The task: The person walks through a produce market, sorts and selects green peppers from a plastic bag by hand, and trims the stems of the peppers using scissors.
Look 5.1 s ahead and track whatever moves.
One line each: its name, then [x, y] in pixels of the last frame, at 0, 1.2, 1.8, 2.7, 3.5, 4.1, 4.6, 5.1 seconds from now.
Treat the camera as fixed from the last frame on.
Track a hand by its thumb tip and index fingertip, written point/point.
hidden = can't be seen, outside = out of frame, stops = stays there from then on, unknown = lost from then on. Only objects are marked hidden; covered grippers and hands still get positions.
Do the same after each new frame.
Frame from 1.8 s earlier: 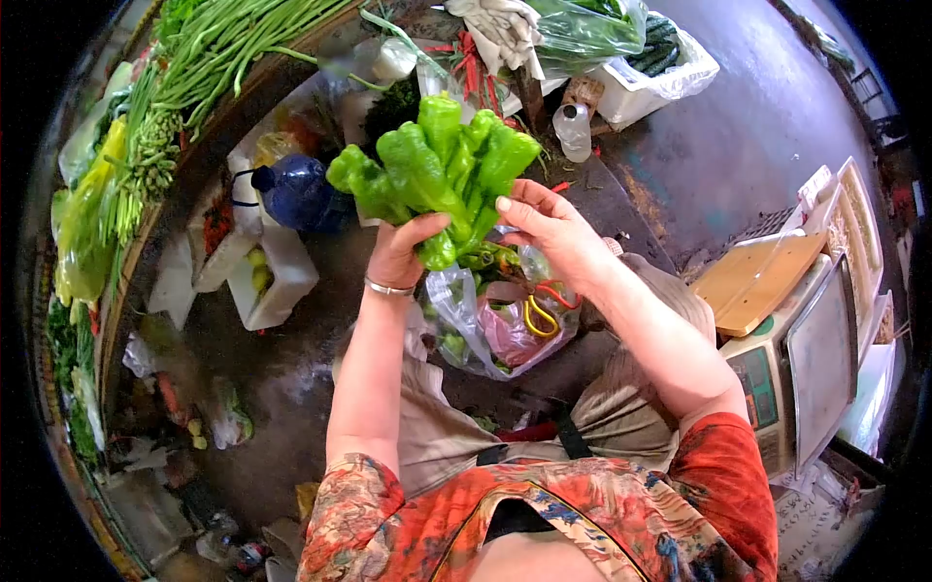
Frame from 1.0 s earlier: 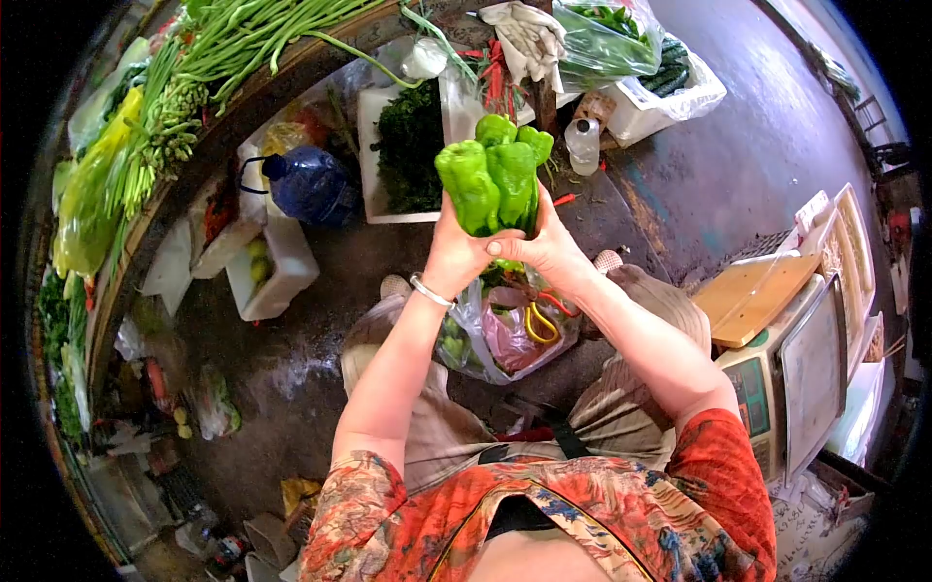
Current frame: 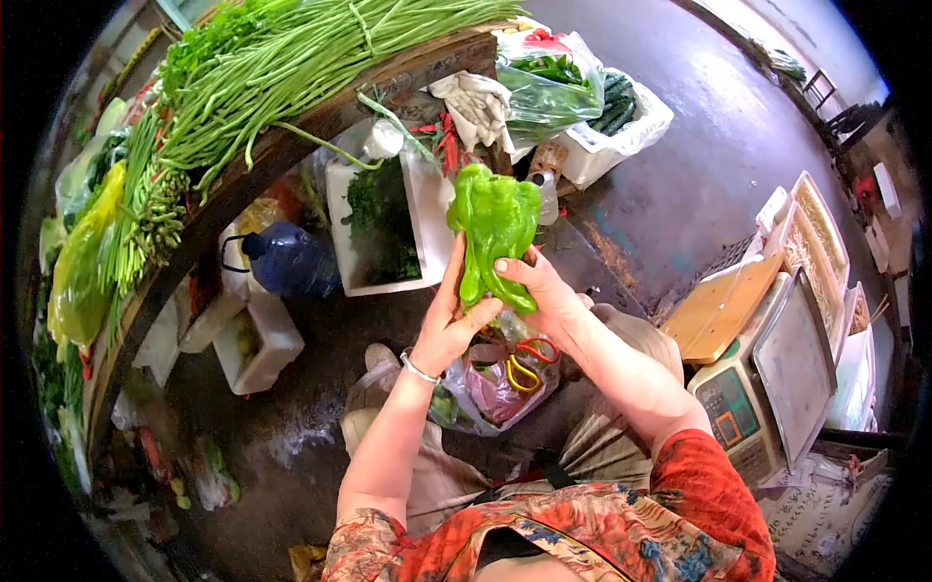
bunch of green peppers: [494, 227] [565, 38] [539, 82] [522, 76] hidden hidden hidden hidden
red and yellow scissors: [524, 361] [524, 361] [524, 361] [524, 361] [524, 361] [524, 361] [510, 366] [493, 293]
clear plastic bag of peppers: [489, 378] [489, 378] [489, 378] [489, 378] [489, 378] [482, 352] [466, 352] [457, 350]
left hand: [500, 301]/[465, 235] [539, 97]/[541, 81] [514, 93]/[512, 97] [529, 91]/[537, 83] [452, 324]/[453, 304] [414, 388]/[419, 388] [403, 384]/[406, 389] [406, 381]/[408, 388]
right hand: [498, 265]/[494, 235] [564, 44]/[573, 26] [564, 105]/[547, 68] [544, 95]/[535, 72] [495, 244]/[485, 240] [521, 357]/[515, 341] [522, 358]/[518, 344] [517, 281]/[521, 287]

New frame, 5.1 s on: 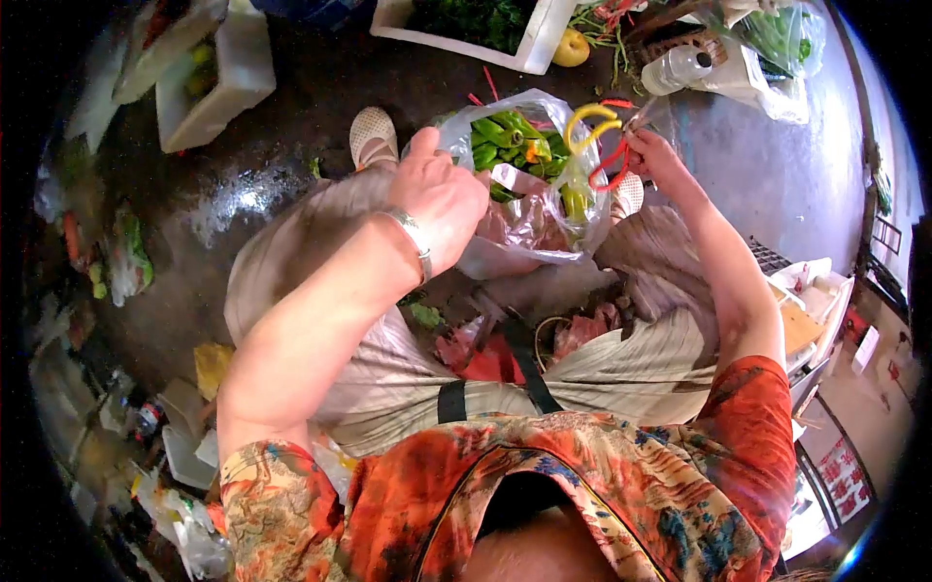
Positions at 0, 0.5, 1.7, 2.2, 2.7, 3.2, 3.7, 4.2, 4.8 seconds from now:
red and yellow scissors: [609, 137] [595, 96] stops
clear plastic bag of peppers: [521, 178] [527, 175] [548, 174] [551, 177] [577, 195] stops
pink plastic bag: [524, 218] [524, 218] [515, 240] [506, 247] [494, 256] stops
large green pepper with curled tip: hidden hidden hidden hidden [533, 158] [547, 137] [553, 146] [539, 113] [523, 107]
slender green pepper: hidden hidden hidden hidden hidden hidden hidden [584, 190] [612, 107]
left hand: [451, 205]/[449, 215] [463, 203]/[458, 212] [469, 202]/[472, 206] [474, 211]/[475, 215] [503, 190]/[518, 151] [566, 178]/[547, 107] [573, 180]/[549, 117] [573, 149]/[559, 108] [565, 96]/[566, 75]
right hand: [621, 136]/[619, 144] [568, 123]/[561, 122] [528, 231]/[523, 176] [589, 199]/[574, 181] [588, 158]/[574, 135] [567, 152]/[560, 156] [589, 178]/[587, 171] [609, 176]/[609, 176] [637, 167]/[604, 170]

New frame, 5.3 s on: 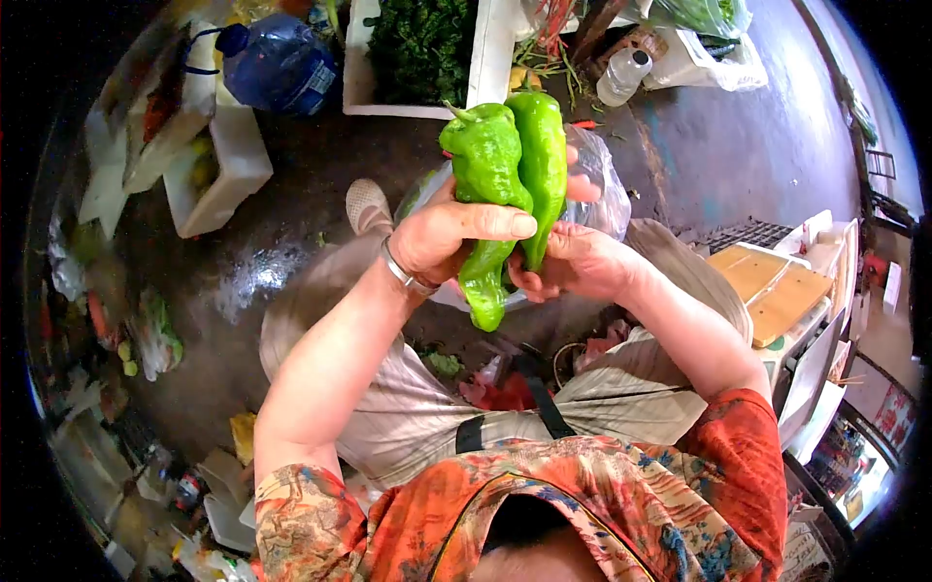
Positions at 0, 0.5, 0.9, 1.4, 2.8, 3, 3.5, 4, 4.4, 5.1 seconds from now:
large green pepper with curled tip: [488, 186] [493, 176] [508, 187] [507, 187] [488, 169] [439, 129] [422, 134] [431, 136] [419, 137] [401, 107]
slender green pepper: [542, 167] [529, 151] [524, 140] [518, 138] hidden [478, 108] hidden hidden hidden [430, 70]
tapered green pepper with stem: hidden hidden hidden [541, 247] [528, 202] [498, 161] [482, 157] [488, 162] [477, 163] [474, 132]
long light-green pepper: hidden hidden hidden hidden hidden hidden hidden [529, 213] [523, 221] [561, 170]
left hand: [525, 215]/[563, 149] [532, 196]/[531, 172] [530, 219]/[519, 165] [520, 217]/[509, 164] [528, 205]/[526, 165] [495, 168]/[495, 121] [474, 156]/[470, 118] [481, 158]/[478, 119] [472, 158]/[469, 117] [458, 131]/[467, 98]
right hand: [549, 226]/[504, 241] [558, 230]/[563, 232] [555, 252]/[558, 248] [567, 259]/[566, 251] [538, 225]/[530, 227] [558, 165]/[551, 164] [542, 196]/[532, 183] [524, 240]/[534, 216] [526, 236]/[529, 213] [582, 150]/[563, 124]

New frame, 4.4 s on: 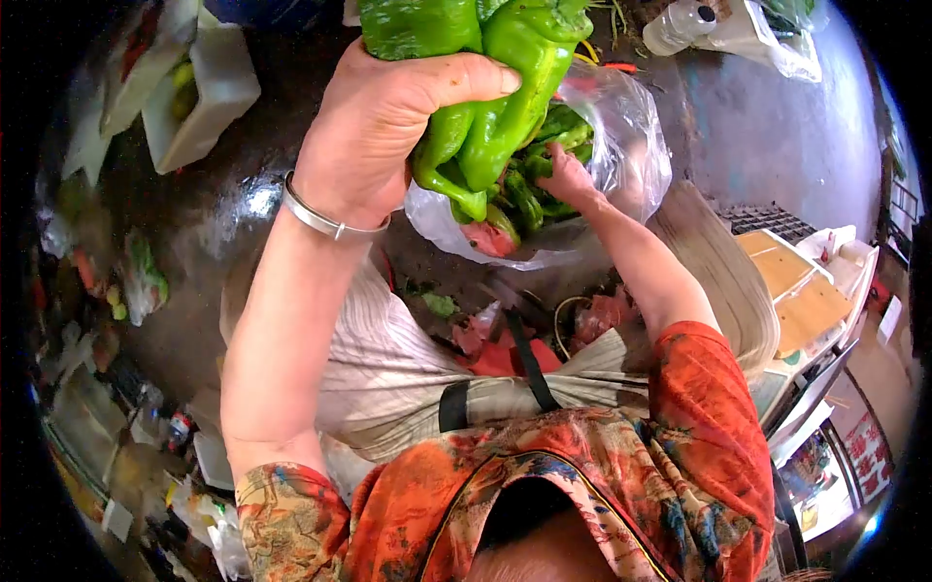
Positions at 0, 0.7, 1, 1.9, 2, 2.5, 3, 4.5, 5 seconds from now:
large green pepper with curled tip: [425, 41] outside outside outside outside outside outside [405, 12] [383, 29]
tapered green pepper with stem: [513, 87] [516, 40] [549, 50] [577, 60] [543, 42] [532, 34] [543, 28] [515, 58] [499, 68]
long light-green pepper: [542, 160] [614, 116] [655, 112] [644, 81] [613, 56] [574, 41] [580, 28] [544, 40] [526, 37]
left hand: [508, 78]/[507, 21] [492, 32]/outside [531, 45]/[577, 13] [563, 61]/[577, 2] [544, 41]/outside [517, 37]/outside [525, 32]/outside [510, 63]/[467, 18] [485, 77]/[451, 28]
right hand: [542, 178]/[549, 152] [648, 97]/[625, 59] [711, 98]/[683, 33] [706, 43]/[692, 21] [683, 38]/[672, 27] [570, 80]/[571, 86] [570, 79]/[569, 84] [553, 64]/[547, 63] [568, 70]/[564, 75]

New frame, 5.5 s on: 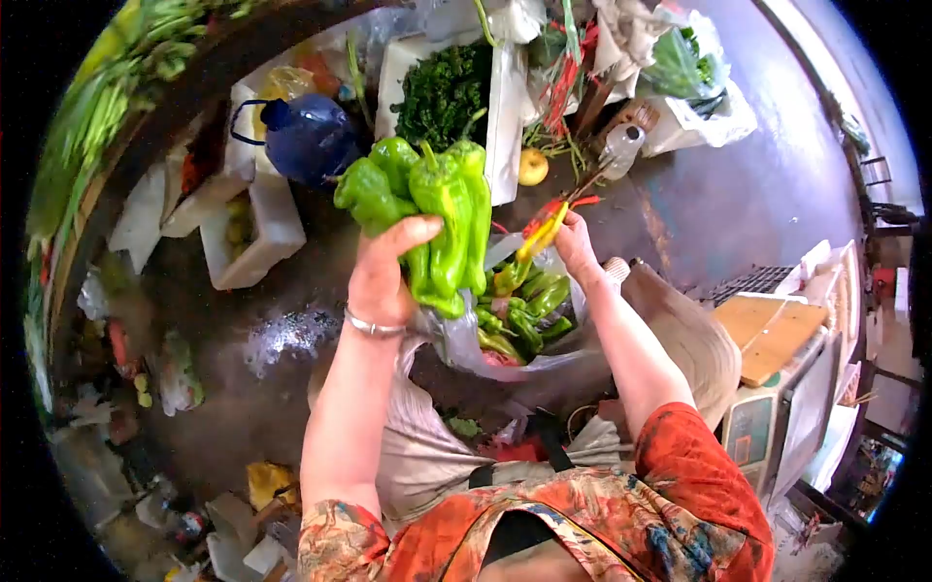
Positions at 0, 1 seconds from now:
red and yellow scissors: [553, 221] [644, 300]
large green pepper with curled tip: [376, 202] [425, 208]
slender green pepper: [396, 163] [460, 178]
tapered green pepper with stem: [444, 218] [494, 250]
long light-green pepper: [475, 207] [531, 243]
left hand: [432, 225]/[431, 181] [486, 255]/[492, 196]
right hand: [543, 215]/[539, 219] [598, 287]/[616, 235]

